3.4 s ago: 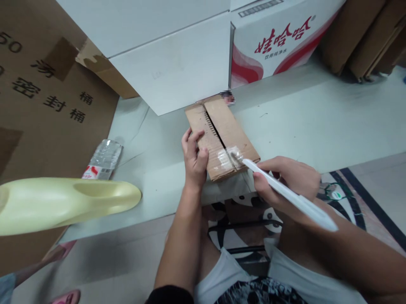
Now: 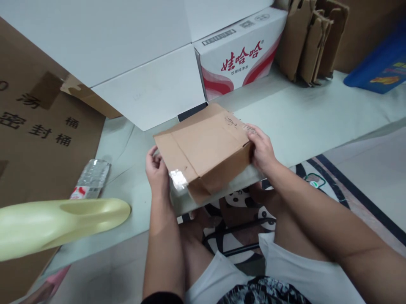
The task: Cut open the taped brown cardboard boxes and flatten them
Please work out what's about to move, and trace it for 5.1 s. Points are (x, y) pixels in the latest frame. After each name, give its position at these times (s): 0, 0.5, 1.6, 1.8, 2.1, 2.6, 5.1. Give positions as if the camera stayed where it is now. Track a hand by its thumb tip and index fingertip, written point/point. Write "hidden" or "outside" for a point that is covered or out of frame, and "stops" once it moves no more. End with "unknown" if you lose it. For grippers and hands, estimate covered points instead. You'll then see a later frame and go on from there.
small brown cardboard box: (204, 152) (204, 167) outside outside hidden hidden hidden
small brown cardboard box: (89, 96) (89, 96) (89, 96) (89, 96) (89, 96) (89, 96) (191, 170)
left hand: (164, 156)/(160, 149) (154, 157)/(160, 159) (137, 159)/(147, 154) (136, 159)/(146, 154) (131, 165)/(135, 160) (110, 182)/(112, 179) (133, 156)/(138, 158)
right hand: (245, 131)/(239, 128) (241, 140)/(237, 134) outside (384, 35)/(383, 28) (290, 80)/(290, 76) (113, 140)/(109, 139) (209, 173)/(198, 157)

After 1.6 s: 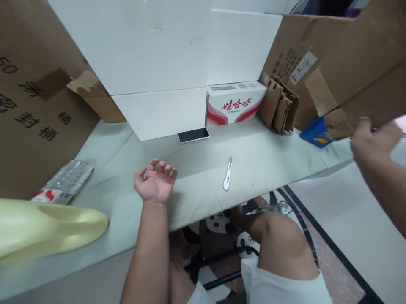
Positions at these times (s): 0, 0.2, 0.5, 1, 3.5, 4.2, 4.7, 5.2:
small brown cardboard box: (358, 76) (310, 85) hidden hidden hidden hidden hidden hidden
small brown cardboard box: (98, 100) (98, 100) (98, 100) (98, 100) (184, 186) (189, 188) (173, 181) (198, 158)
left hand: (143, 166)/(153, 162) (142, 165)/(153, 162) (134, 171)/(142, 166) (106, 186)/(111, 182) (144, 162)/(147, 164) (173, 164)/(175, 159) (134, 163)/(142, 157) unknown
right hand: (355, 118)/(352, 124) (318, 117)/(317, 113) (272, 129)/(271, 126) (116, 144)/(111, 142) (216, 184)/(212, 169) (216, 197)/(201, 187) (215, 177)/(200, 176) (218, 173)/(214, 160)

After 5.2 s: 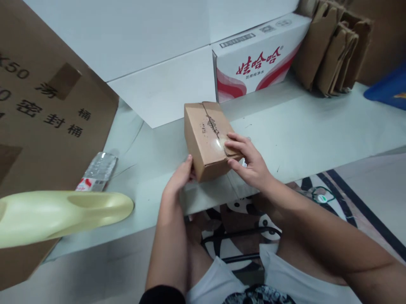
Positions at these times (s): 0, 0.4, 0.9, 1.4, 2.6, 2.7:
white utility knife: (245, 150) (245, 150) (246, 156) (264, 143) (266, 184) (285, 172)
small brown cardboard box: (209, 141) (200, 143) (202, 140) stops
right hand: (226, 161)/(222, 146) (221, 170)/(210, 155) (243, 158)/(241, 148) (250, 144)/(245, 135) (239, 169)/(237, 177) (254, 155)/(248, 158)

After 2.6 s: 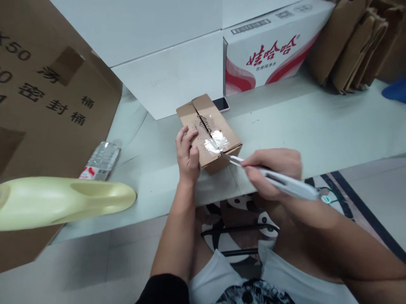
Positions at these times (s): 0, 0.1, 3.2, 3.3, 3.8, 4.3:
white utility knife: (279, 180) (301, 169) (243, 145) stops
small brown cardboard box: (210, 133) (209, 133) hidden hidden outside outside
left hand: (196, 147)/(198, 133) (198, 151)/(197, 133) (151, 149)/(159, 146) (152, 150)/(159, 147) (167, 143)/(171, 145) (154, 152)/(156, 154)
right hand: (249, 163)/(246, 172) (266, 149)/(258, 153) unknown

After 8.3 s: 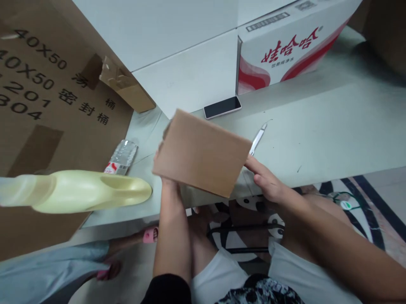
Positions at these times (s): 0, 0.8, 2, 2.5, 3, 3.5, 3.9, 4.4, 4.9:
white utility knife: (258, 140) (258, 140) (256, 179) (255, 177) (276, 163) (294, 150) (253, 150) hidden hidden
small brown cardboard box: (202, 154) (228, 137) (221, 140) (221, 140) (220, 141) (223, 141) (205, 140) (213, 137) (219, 140)
left hand: (158, 146)/(179, 142) (198, 160)/(200, 137) (211, 166)/(218, 153) (212, 167)/(219, 153) (213, 167)/(218, 153) (236, 178)/(215, 146) (185, 163)/(178, 145) (189, 157)/(190, 157) (199, 164)/(190, 155)
right hand: (251, 178)/(227, 160) (251, 177)/(240, 155) (260, 189)/(255, 193) (257, 185)/(245, 180) unknown

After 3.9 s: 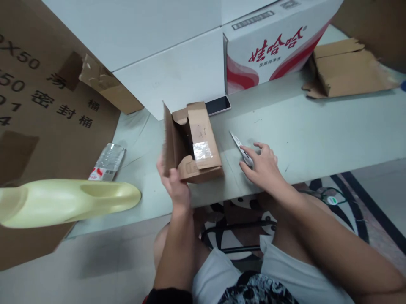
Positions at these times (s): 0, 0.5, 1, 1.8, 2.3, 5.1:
white utility knife: (243, 151) hidden hidden hidden hidden (210, 173)
small brown cardboard box: (192, 144) (200, 141) (208, 145) (217, 156) (208, 166) (313, 71)
left hand: (171, 169)/(164, 149) (177, 161)/(179, 161) (187, 169)/(178, 158) (187, 172)/(181, 160) (153, 166)/(164, 162) (103, 188)/(121, 180)
right hand: (242, 162)/(240, 149) (231, 170)/(228, 149) (238, 164)/(243, 135) (261, 144)/(256, 142) (252, 150)/(252, 145) unknown

